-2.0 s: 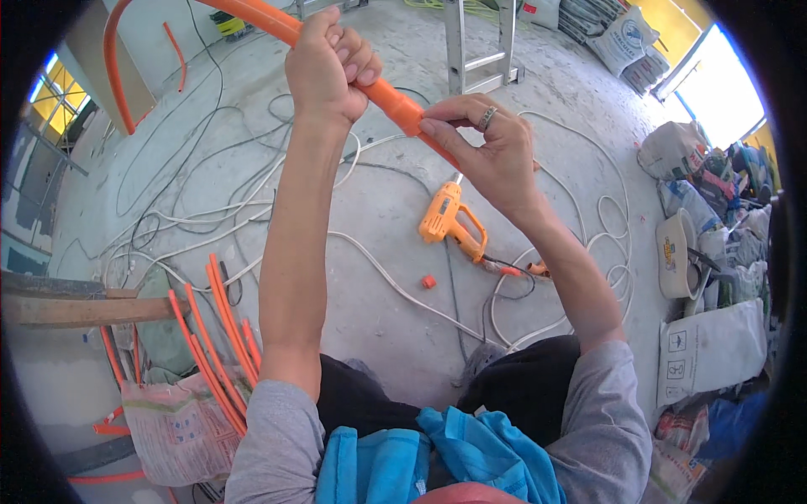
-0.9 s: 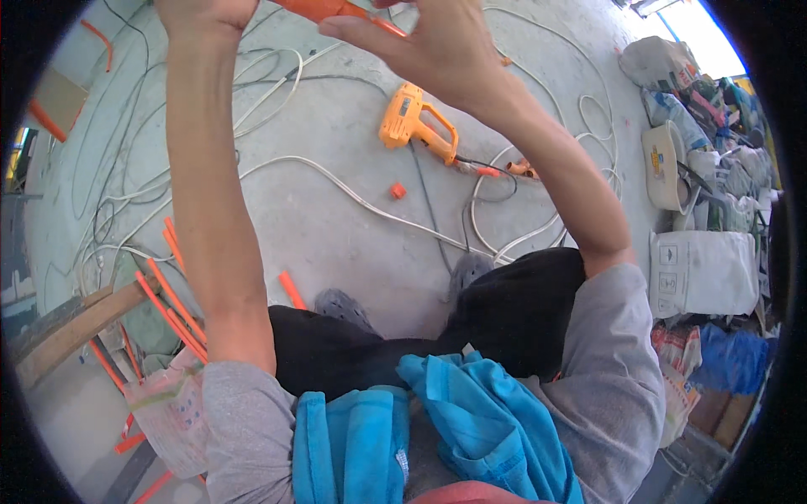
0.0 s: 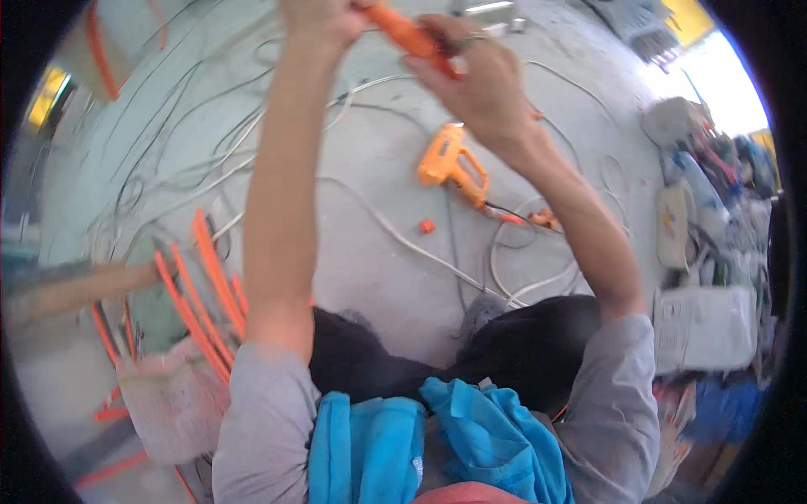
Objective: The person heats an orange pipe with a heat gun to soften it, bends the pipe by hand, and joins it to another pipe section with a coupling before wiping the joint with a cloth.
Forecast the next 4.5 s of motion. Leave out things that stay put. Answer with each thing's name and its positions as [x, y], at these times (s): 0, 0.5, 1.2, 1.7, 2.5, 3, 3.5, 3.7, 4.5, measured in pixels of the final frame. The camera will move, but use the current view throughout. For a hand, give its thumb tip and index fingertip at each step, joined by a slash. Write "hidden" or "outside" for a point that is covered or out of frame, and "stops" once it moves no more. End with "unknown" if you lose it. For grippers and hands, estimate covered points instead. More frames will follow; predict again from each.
bent orange pipe with coupling: [382, 18] [452, 1] [302, 19] [303, 27] [384, 73] [470, 80] [510, 83] [520, 96] outside
left hand: outside outside [345, 14]/[338, 26] outside [388, 4]/[372, 18] [502, 47]/[485, 49] [543, 73]/[529, 69] [551, 79]/[537, 76] unknown
right hand: [409, 64]/[424, 19] [537, 166]/[532, 147] [647, 326]/[642, 317] [525, 413]/[519, 416] [534, 321]/[537, 312] [382, 445]/[384, 446] [311, 447]/[305, 446] [295, 446]/[292, 445] [420, 479]/[415, 477]

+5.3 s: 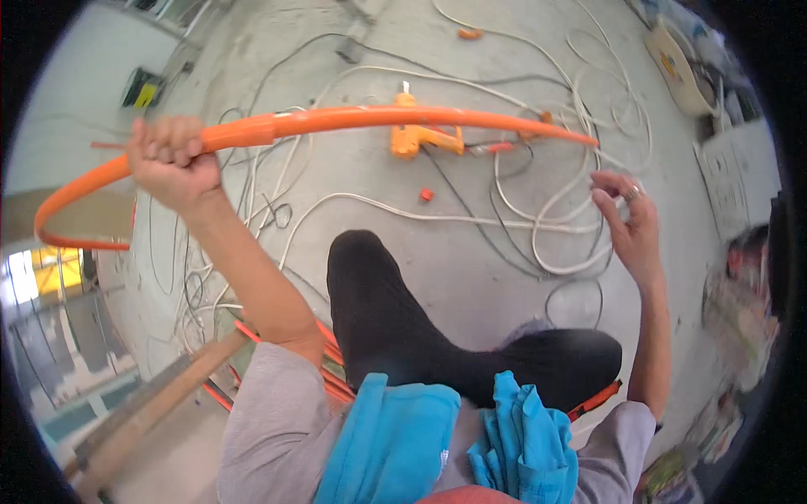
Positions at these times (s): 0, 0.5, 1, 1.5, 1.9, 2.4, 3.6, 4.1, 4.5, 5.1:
bent orange pipe with coupling: [221, 136] [252, 188] [247, 208] [252, 231] [319, 160] outside hidden hidden hidden hidden
left hand: [137, 125]/[150, 162] [168, 172]/[198, 204] [175, 191]/[201, 217] [181, 208]/[207, 230] [170, 196]/[189, 225] unknown
right hand: [600, 194]/[599, 178] [404, 217]/[393, 148] [427, 203]/[407, 157] [411, 182]/[405, 159] [469, 159]/[469, 148] [609, 240]/[612, 225] unknown

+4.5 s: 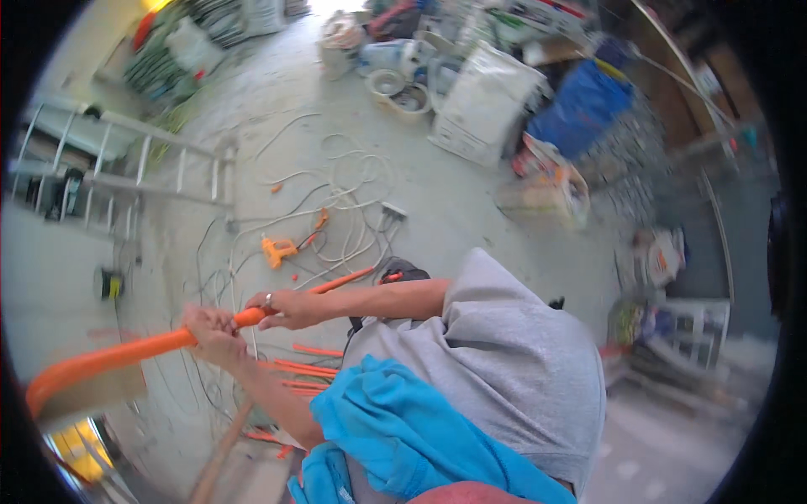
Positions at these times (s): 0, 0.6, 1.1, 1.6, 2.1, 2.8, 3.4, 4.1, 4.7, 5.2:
bent orange pipe with coupling: [195, 334] [221, 282] [245, 280] [255, 333] [260, 344] [271, 282] [275, 285] [283, 292] [280, 301] [273, 302]
left hand: [193, 306]/[207, 328] [232, 262]/[238, 288] [259, 261]/[264, 279] [264, 300]/[269, 321] [262, 314]/[268, 327] [266, 292]/[271, 309] [272, 292]/[278, 311] [287, 290]/[291, 308] [277, 293]/[281, 315] [288, 288]/[287, 310]
right hand: [262, 330]/[249, 310] [274, 308]/[275, 290] [294, 297]/[294, 277] [309, 321]/[305, 308] [307, 320]/[302, 308] [297, 306]/[288, 295] [308, 312]/[307, 301] [304, 315]/[301, 305] [315, 321]/[306, 299] [280, 250]/[274, 240]

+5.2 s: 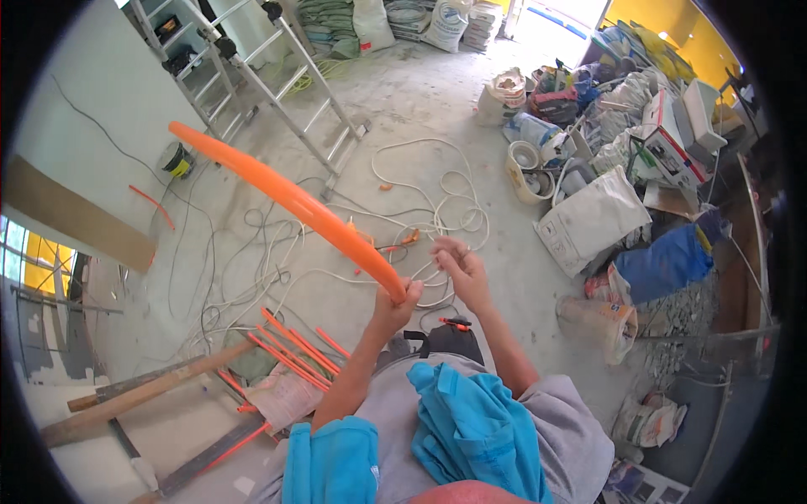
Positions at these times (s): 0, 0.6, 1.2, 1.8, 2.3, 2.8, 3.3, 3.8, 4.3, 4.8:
bent orange pipe with coupling: [396, 290] [414, 271] [417, 298] [388, 305] [382, 301] [384, 289] [381, 286] [374, 290] [373, 298] [371, 299]
left hand: [418, 286]/[403, 304] [426, 296]/[405, 272] [434, 323]/[419, 324] [403, 305]/[391, 305] [397, 298]/[388, 297] [399, 281]/[396, 287] [393, 269]/[388, 276] [386, 274]/[382, 279] [386, 282]/[379, 286] [385, 288]/[376, 292]
right hand: [444, 254]/[438, 241] [364, 239]/[377, 248] [363, 277]/[379, 284] [318, 282]/[339, 286] [306, 287]/[334, 294] [310, 276]/[339, 286] [306, 273]/[329, 276] [298, 283]/[318, 283] [294, 281]/[317, 289] [286, 295]/[316, 293]

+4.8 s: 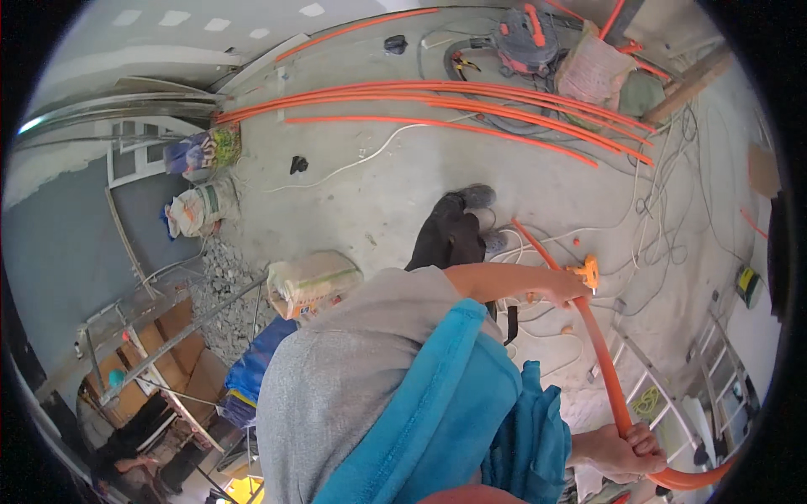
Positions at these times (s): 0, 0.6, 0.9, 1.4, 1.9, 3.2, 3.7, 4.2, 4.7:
bent orange pipe with coupling: [599, 346] [618, 416] [661, 463] [653, 397] [673, 453] [645, 394] [653, 399] [663, 398] [636, 400]
white cloth: hidden hidden hidden hidden hidden hidden [722, 249] [660, 380] [574, 390]
left hand: [573, 309]/[581, 300] [665, 495]/[689, 459] [651, 500]/[682, 471] [656, 498]/[675, 479] [664, 484]/[693, 457] unknown
right hand: [673, 455]/[652, 450] [661, 440]/[650, 433] [628, 428]/[639, 421] [556, 303]/[573, 303] [599, 382]/[634, 387] [631, 419]/[638, 426] [646, 403]/[660, 405] [661, 388]/[679, 399] [568, 369]/[569, 361]

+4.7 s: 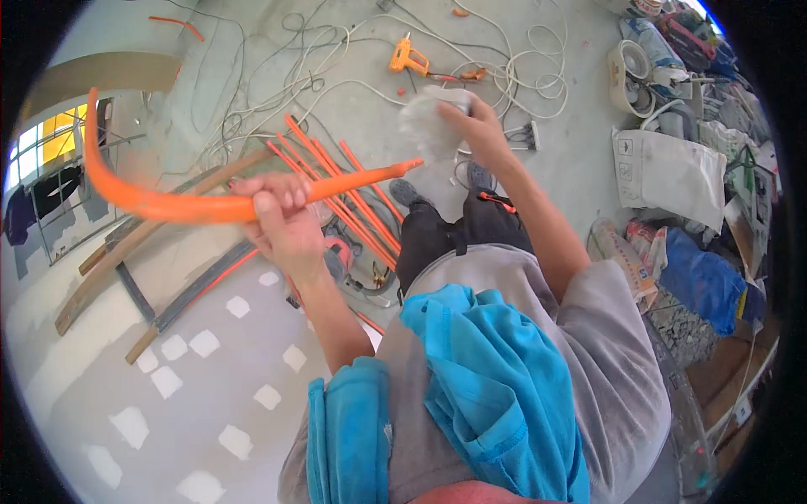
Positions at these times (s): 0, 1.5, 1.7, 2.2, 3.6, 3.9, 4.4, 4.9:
bent orange pipe with coupling: [309, 193] [371, 167] [366, 174] [369, 177] [379, 187] [393, 178] [398, 175] [386, 182]
white cloth: [431, 121] [396, 161] [394, 168] [404, 166] [393, 175] [399, 177] [395, 176] [399, 162]
left hand: [258, 194]/[261, 181] [280, 228]/[305, 213] [287, 231]/[308, 216] [301, 241]/[315, 224] [344, 266]/[342, 243] [362, 259]/[362, 238] [362, 271]/[360, 238] [381, 189]/[375, 199]
right hand: [442, 105]/[442, 96] [416, 171]/[398, 148] [414, 173]/[393, 152] [415, 161]/[401, 153] [387, 184]/[390, 169] [385, 176]/[398, 162] [388, 173]/[401, 162] [388, 177]/[395, 165]

